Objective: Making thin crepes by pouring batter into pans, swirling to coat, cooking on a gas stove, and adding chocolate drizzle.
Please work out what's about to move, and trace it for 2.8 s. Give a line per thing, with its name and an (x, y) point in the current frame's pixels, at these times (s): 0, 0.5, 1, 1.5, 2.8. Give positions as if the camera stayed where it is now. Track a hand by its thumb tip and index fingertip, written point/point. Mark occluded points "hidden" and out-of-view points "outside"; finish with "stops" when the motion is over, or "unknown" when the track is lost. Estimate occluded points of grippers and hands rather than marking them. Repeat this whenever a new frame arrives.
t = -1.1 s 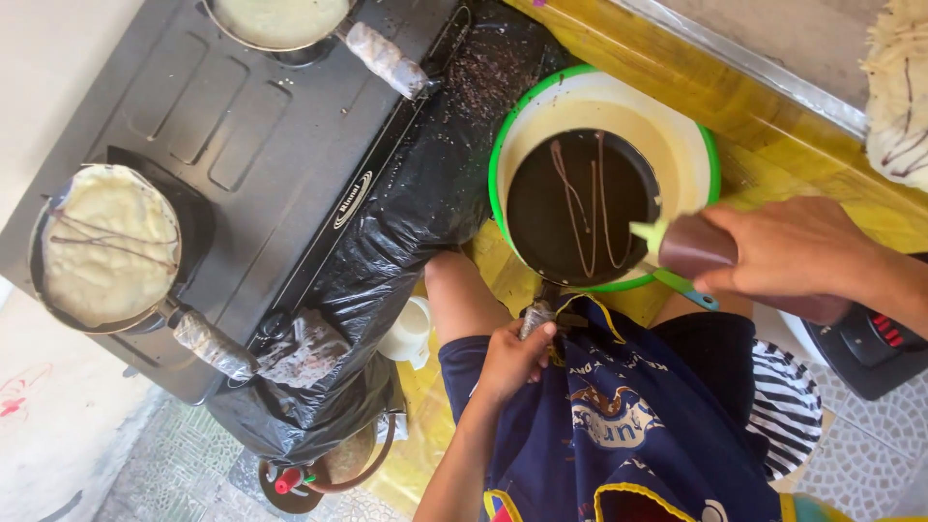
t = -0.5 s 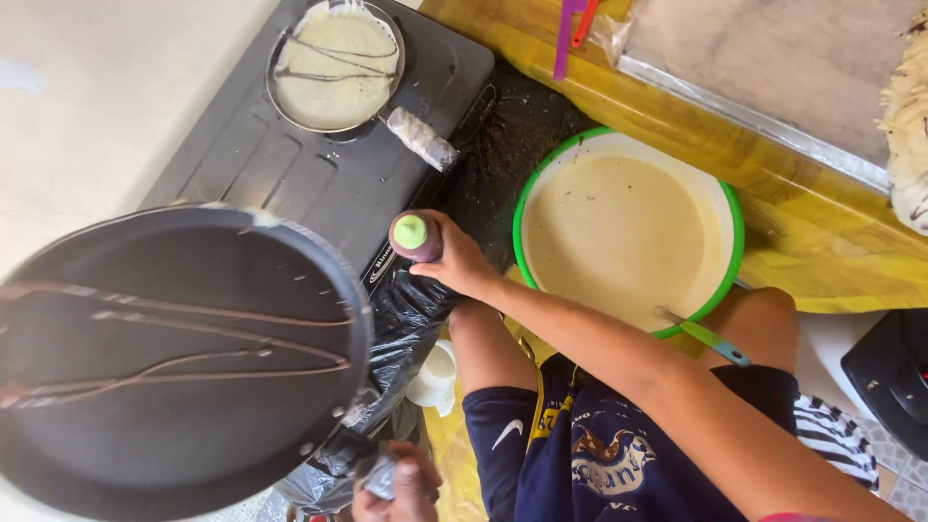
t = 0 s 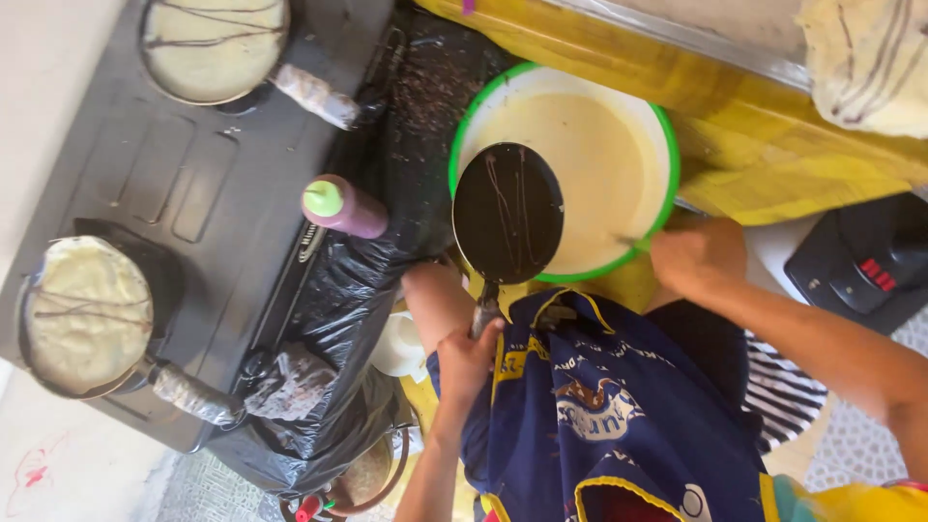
black frying pan with wrapped handle: (508, 213) (526, 185) (516, 174) (516, 175) (612, 190)
ladle with green handle: (638, 244) (694, 190) (652, 178) (647, 163) (741, 164)
left hand: (501, 326)/(488, 351) (486, 277)/(458, 291) (485, 252)/(481, 284) (513, 292)/(531, 310) (577, 315)/(566, 329)
right hand: (660, 245)/(663, 248) (788, 218)/(759, 183) (734, 209)/(705, 189) (750, 200)/(715, 183) (813, 235)/(770, 203)

